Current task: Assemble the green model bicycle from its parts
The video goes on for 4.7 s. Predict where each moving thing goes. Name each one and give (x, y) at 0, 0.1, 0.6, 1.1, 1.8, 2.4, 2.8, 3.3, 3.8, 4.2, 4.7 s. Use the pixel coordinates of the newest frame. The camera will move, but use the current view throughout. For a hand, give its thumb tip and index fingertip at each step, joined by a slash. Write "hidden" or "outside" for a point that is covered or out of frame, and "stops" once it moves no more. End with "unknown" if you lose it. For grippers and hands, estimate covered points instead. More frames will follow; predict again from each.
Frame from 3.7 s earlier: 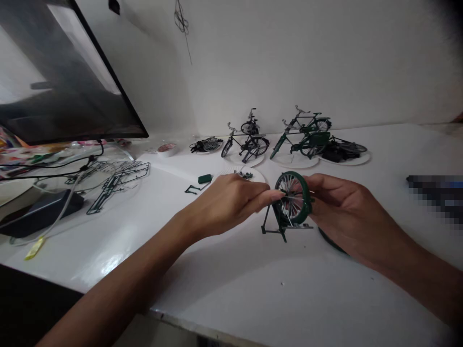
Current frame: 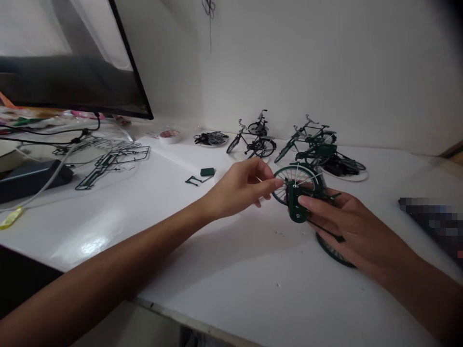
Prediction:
green model bicycle frame with rear wheel: (301, 193) (300, 193) (300, 193) (297, 186) (294, 185) (292, 185) (294, 187) (295, 186) (298, 184) (302, 192) (296, 199)
left hand: (286, 180)/(272, 180) (286, 186)/(274, 177) (290, 185)/(279, 185) (289, 181)/(273, 183) (288, 187)/(282, 190) (292, 184)/(284, 186) (292, 183)/(281, 187) (291, 184)/(285, 189) (292, 183)/(286, 187) (303, 182)/(299, 187) (293, 188)/(290, 189)
right hand: (299, 197)/(295, 187) (299, 196)/(296, 187) (298, 201)/(293, 189) (295, 196)/(293, 183) (299, 200)/(303, 194) (304, 197)/(307, 197) (302, 197)/(305, 200) (300, 197)/(307, 197) (301, 204)/(302, 202) (313, 186)/(319, 184) (308, 186)/(310, 182)

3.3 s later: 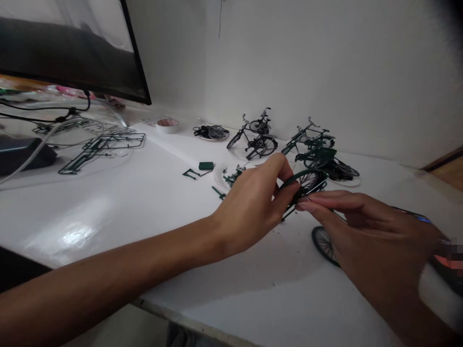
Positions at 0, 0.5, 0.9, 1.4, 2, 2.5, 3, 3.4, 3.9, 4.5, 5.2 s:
green model bicycle frame with rear wheel: (302, 187) (306, 185) (308, 193) (300, 200) (301, 196) (297, 194) (303, 195) (307, 196) (310, 187) (311, 189) (305, 183)
left hand: (300, 184)/(293, 189) (301, 184)/(294, 187) (313, 183)/(307, 188) (299, 189)/(296, 189) (299, 189)/(296, 184) (294, 189)/(299, 183) (300, 190)/(309, 188) (305, 192)/(315, 190) (300, 189)/(308, 185) (297, 192)/(309, 184) (304, 192)/(302, 163)
right hand: (306, 198)/(313, 198) (307, 205)/(310, 203) (319, 188)/(325, 187) (314, 188)/(315, 184) (318, 190)/(320, 185) (310, 193)/(312, 193) (314, 192)/(317, 201) (307, 194)/(321, 206) (309, 192)/(307, 179) (315, 189)/(306, 192) (307, 194)/(300, 184)

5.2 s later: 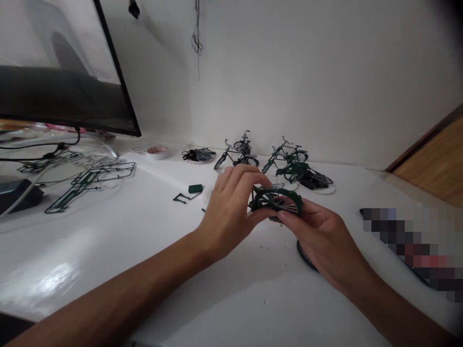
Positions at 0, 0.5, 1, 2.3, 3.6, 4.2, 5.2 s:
green model bicycle frame with rear wheel: (276, 200) (276, 212) (271, 205) (267, 221) (263, 227) (262, 234) (275, 247)
left hand: (276, 208)/(269, 186) (270, 211)/(277, 201) (259, 198)/(264, 196) (264, 216)/(270, 219) (264, 216)/(261, 219) (268, 217)/(258, 222) (272, 223)/(263, 224)
right hand: (279, 210)/(274, 201) (283, 221)/(279, 206) (292, 196)/(271, 208) (272, 213)/(264, 214) (269, 213)/(258, 213) (268, 216)/(259, 220) (268, 212)/(264, 227)

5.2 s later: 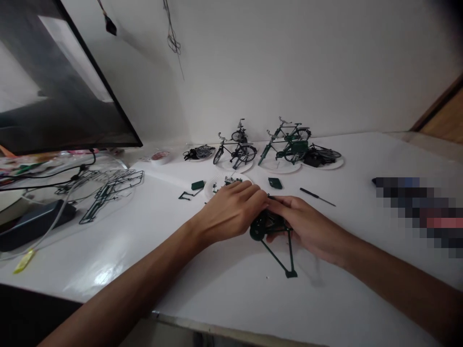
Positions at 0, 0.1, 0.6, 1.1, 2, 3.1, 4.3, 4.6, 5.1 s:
left hand: (264, 206)/(258, 208) (265, 205)/(259, 210) (269, 211)/(254, 214) (267, 212)/(252, 216) (265, 216)/(249, 214) (264, 214)/(246, 215) (211, 187)/(203, 194) (210, 176)/(212, 178) (221, 183)/(225, 181)
right hand: (259, 196)/(258, 211) (258, 199)/(256, 211) (258, 208)/(257, 219) (257, 213)/(258, 222) (257, 209)/(256, 219) (258, 209)/(260, 221) (254, 209)/(257, 221) stops

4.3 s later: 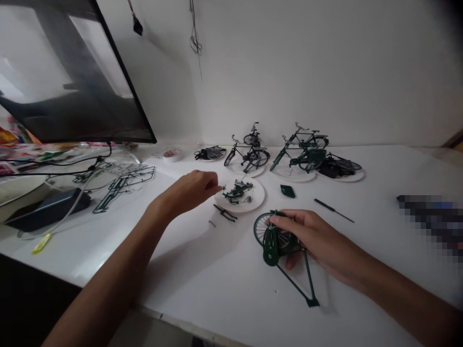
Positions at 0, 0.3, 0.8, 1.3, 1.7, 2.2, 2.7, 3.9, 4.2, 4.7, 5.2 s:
green model bicycle frame with rear wheel: (279, 241) (278, 241) (278, 241) (278, 237) (280, 237) (280, 237) (282, 237) (277, 231) (273, 228) (280, 215) (291, 195)
left hand: (223, 189)/(213, 195) (222, 178)/(223, 180) (232, 185)/(236, 184) (265, 199)/(267, 199) (270, 210)/(276, 211) (276, 217)/(281, 216) (279, 219)/(283, 218) (278, 210)/(277, 209) (275, 208)/(273, 207) (274, 206)/(270, 206) (277, 198)/(266, 206)
right hand: (267, 217)/(269, 229) (267, 217)/(269, 229) (266, 220)/(266, 230) (269, 215)/(265, 219) (271, 213)/(264, 217) (273, 210)/(265, 213) (273, 211)/(263, 216) (279, 205)/(270, 212) (276, 208)/(265, 211) (276, 210)/(274, 208) (286, 200)/(284, 191)

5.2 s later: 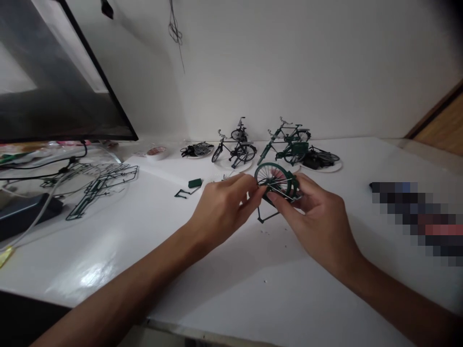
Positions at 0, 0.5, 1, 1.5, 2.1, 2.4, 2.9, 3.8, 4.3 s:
green model bicycle frame with rear wheel: (276, 186) (278, 186) (277, 185) (268, 188) (269, 181) (270, 183) (272, 186) (282, 178) (275, 180)
left hand: (263, 190)/(253, 199) (270, 210)/(251, 220) (273, 210)/(254, 195) (277, 211)/(273, 186) (268, 201)/(263, 178) (273, 220)/(272, 179) (253, 193)/(266, 182) (253, 194)/(276, 176) (258, 188)/(274, 181)
right hand: (272, 192)/(269, 183) (277, 192)/(274, 175) (277, 193)/(273, 177) (270, 191)/(272, 179) (262, 197)/(258, 201) (269, 192)/(272, 209) (268, 194)/(271, 212) (276, 188)/(270, 206) (277, 187)/(281, 197)

